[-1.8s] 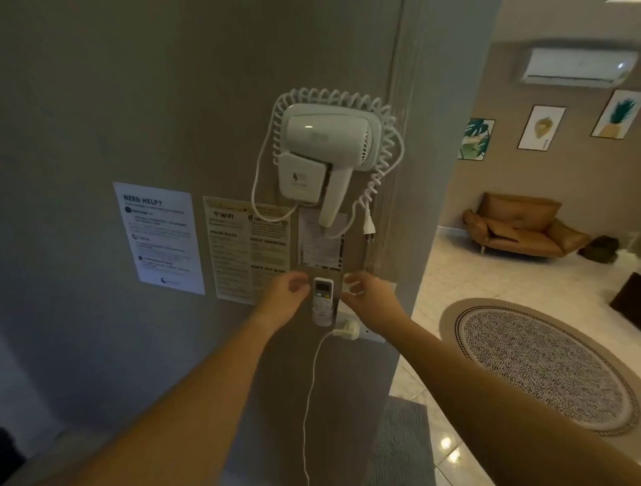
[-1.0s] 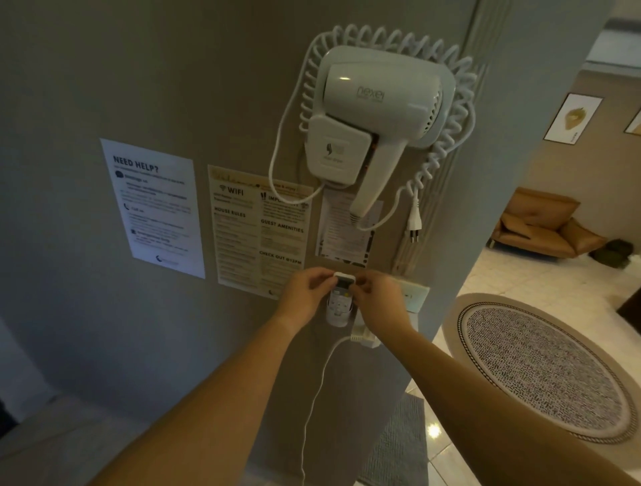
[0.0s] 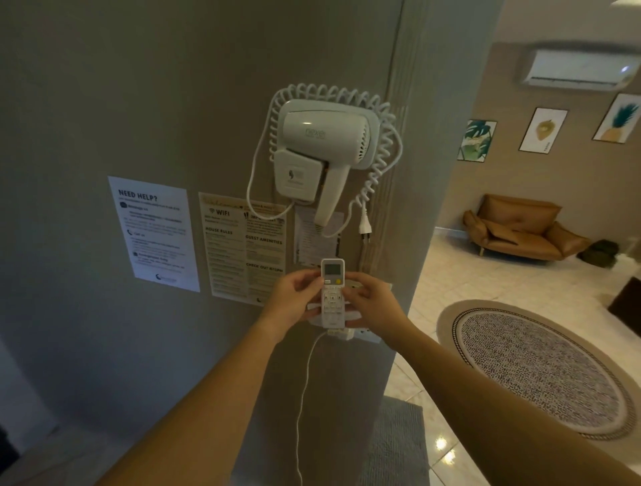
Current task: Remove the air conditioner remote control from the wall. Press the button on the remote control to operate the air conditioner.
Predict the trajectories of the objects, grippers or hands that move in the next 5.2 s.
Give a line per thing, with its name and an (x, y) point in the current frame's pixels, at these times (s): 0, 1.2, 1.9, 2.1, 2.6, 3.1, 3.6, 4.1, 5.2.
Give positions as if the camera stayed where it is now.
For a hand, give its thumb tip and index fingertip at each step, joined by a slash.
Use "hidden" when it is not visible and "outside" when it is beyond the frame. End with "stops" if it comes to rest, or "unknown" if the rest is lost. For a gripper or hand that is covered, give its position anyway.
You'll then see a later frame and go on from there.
white air conditioner remote control: (333, 294) outside outside outside outside outside outside outside outside
left hand: (322, 281)/(326, 275) outside outside outside outside outside outside outside outside
right hand: (345, 289)/(341, 278) outside outside outside outside outside outside outside outside

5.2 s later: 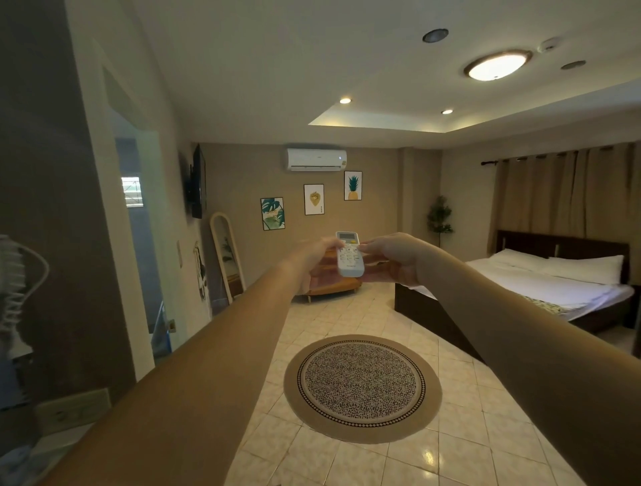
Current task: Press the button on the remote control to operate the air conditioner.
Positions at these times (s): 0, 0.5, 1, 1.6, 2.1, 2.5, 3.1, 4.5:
white air conditioner remote control: (350, 255) (349, 254) (348, 255) (347, 255) (347, 256) (349, 258) (354, 258) (358, 282)
left hand: (347, 245)/(345, 254) (344, 245)/(343, 253) (343, 245)/(342, 255) (343, 247)/(342, 258) (341, 248)/(341, 257) (342, 254)/(345, 247) (347, 258)/(348, 239) (351, 282)/(351, 265)
right hand: (359, 254)/(355, 256) (358, 254)/(355, 255) (358, 256)/(355, 256) (357, 254)/(354, 255) (358, 255)/(353, 255) (357, 254)/(353, 248) (366, 255)/(359, 240) (372, 281)/(363, 266)

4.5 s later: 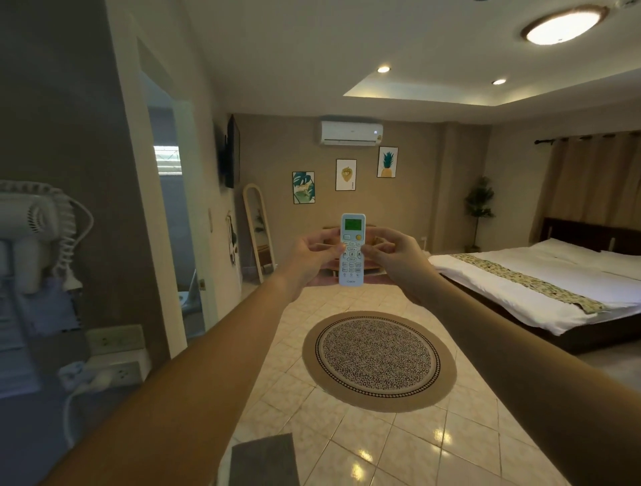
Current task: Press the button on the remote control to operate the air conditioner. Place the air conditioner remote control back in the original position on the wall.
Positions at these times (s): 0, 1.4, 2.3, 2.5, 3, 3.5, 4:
white air conditioner remote control: (352, 250) (145, 285) (34, 332) (36, 342) (49, 345) (55, 354) (62, 361)
left hand: (344, 248)/(346, 232) (133, 281)/(138, 266) (18, 330)/(27, 315) (24, 340)/(26, 326) (36, 344)/(42, 333) (45, 354)/(48, 343) (48, 359)/(56, 349)
right hand: (365, 249)/(359, 235) (157, 279)/(156, 262) (44, 328)/(51, 311) (46, 339)/(54, 322) (58, 342)/(63, 327) (64, 351)/(67, 340) (74, 356)/(76, 350)

